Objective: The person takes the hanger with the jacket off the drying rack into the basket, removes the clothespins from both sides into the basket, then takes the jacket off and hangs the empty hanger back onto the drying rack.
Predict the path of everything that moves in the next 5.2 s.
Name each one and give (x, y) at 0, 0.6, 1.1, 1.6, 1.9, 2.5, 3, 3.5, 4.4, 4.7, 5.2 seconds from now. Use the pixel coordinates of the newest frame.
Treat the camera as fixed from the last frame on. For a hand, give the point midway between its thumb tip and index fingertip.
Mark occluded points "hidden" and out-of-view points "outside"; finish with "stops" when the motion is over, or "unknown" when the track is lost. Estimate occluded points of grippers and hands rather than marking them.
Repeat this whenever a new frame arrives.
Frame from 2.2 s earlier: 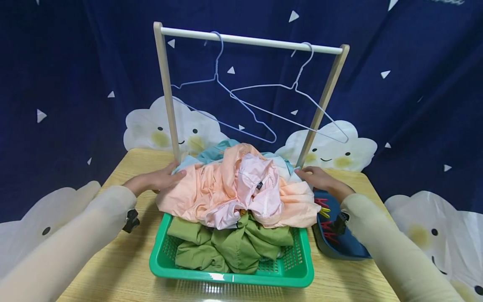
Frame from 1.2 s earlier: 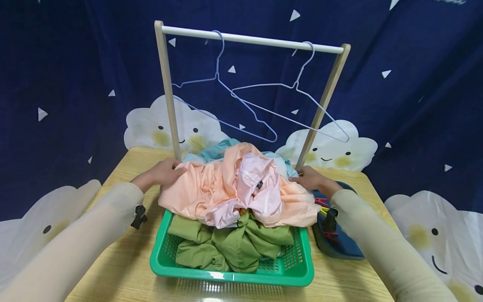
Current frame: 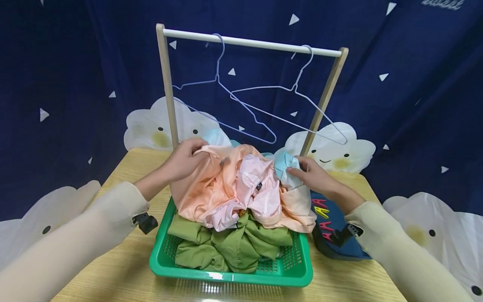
peach, pink and light blue jacket: (241, 186) (243, 190) (245, 195) (244, 195) (244, 193) (242, 197) (242, 197) (243, 199) (243, 201) (243, 207) (239, 214)
left hand: (212, 154) (221, 216) (231, 251) (231, 245) (230, 215) (229, 166) (239, 166) (239, 171) (237, 154) (233, 173) (220, 215)
right hand: (287, 167) (254, 221) (245, 248) (245, 243) (263, 230) (277, 171) (274, 165) (270, 175) (269, 174) (267, 188) (254, 220)

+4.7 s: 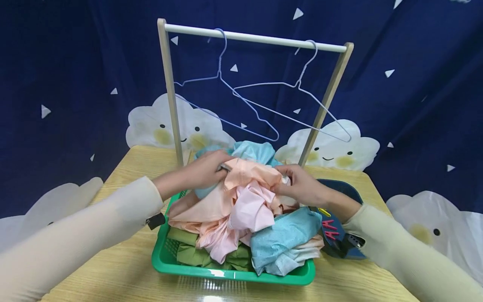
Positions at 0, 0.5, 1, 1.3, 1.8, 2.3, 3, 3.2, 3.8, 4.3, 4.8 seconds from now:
left hand: (235, 171) (222, 213) (226, 226) (228, 230) unknown
right hand: (269, 187) (256, 219) (259, 239) (255, 241) (254, 239) (251, 235) (264, 197) (274, 180) (270, 156) (261, 164) (256, 163)

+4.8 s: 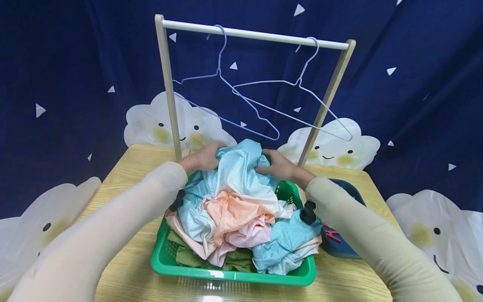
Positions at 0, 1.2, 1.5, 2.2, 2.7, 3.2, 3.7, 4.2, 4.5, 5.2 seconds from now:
peach, pink and light blue jacket: (243, 209) (243, 211) (242, 215) (242, 221) stops
left hand: (226, 155) (229, 160) (226, 172) (240, 200) (228, 234) (226, 237) (225, 239) (221, 241) (221, 245) (220, 246)
right hand: (256, 163) (262, 171) (265, 182) (259, 214) (265, 239) unknown

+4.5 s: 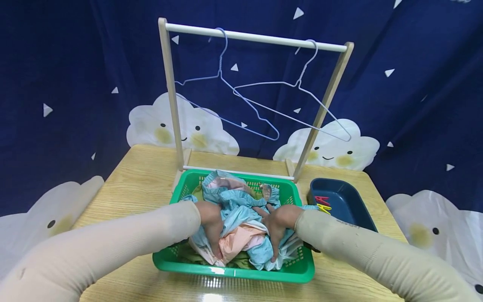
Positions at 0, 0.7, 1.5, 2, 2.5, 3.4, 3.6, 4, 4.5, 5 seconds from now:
left hand: (221, 244) (220, 244) (221, 244) (223, 241) (224, 239) (234, 157) (236, 157) (238, 189) (228, 233) (226, 238)
right hand: (266, 240) (265, 239) (264, 241) (264, 240) (264, 238) (259, 192) (257, 193) (256, 205) (250, 225) (250, 231)

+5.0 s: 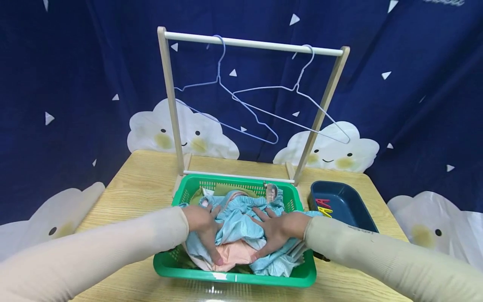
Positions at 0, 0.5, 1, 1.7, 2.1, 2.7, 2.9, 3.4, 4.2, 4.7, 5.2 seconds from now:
left hand: (226, 242) (224, 242) (226, 244) (228, 236) (223, 242) (231, 223) (233, 218) (228, 198) (205, 184) (190, 187) (180, 195)
right hand: (250, 234) (252, 236) (252, 237) (251, 237) (251, 234) (256, 222) unknown

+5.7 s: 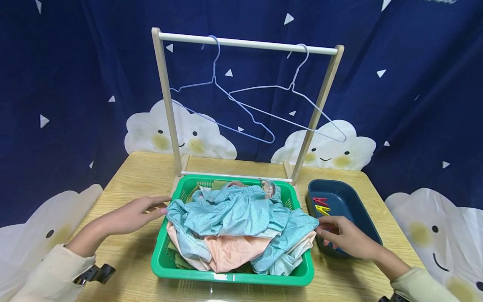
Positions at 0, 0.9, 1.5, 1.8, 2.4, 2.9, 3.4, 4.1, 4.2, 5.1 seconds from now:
left hand: (173, 205) (174, 214) (173, 215) (172, 214) (172, 213) (172, 214) (172, 215) (172, 214) (172, 214) (174, 208)
right hand: (316, 227) (309, 230) (307, 230) (307, 231) (307, 231) (306, 231) (306, 231) (306, 230) (306, 230) (305, 222)

